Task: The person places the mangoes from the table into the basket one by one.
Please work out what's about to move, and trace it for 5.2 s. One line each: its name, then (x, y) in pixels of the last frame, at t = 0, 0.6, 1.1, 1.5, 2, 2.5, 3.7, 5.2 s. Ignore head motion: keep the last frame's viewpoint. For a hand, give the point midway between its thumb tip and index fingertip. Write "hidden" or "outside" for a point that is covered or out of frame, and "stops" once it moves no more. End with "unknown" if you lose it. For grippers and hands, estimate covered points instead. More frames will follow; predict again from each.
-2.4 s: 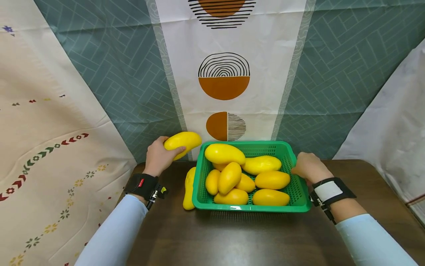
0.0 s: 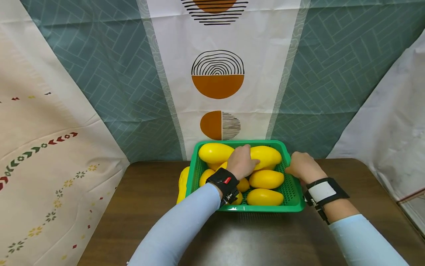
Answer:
large yellow mango: (183, 185) (183, 185) (183, 185) (183, 185) (183, 185) (174, 190) (166, 188) hidden
left hand: (254, 154) (249, 147) (213, 133) (188, 140) (178, 160) (182, 174) (175, 182) unknown

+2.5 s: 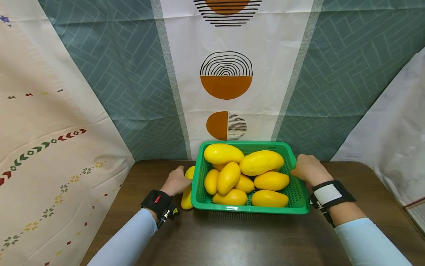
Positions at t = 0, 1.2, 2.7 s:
left hand: (187, 173) (180, 181) unknown

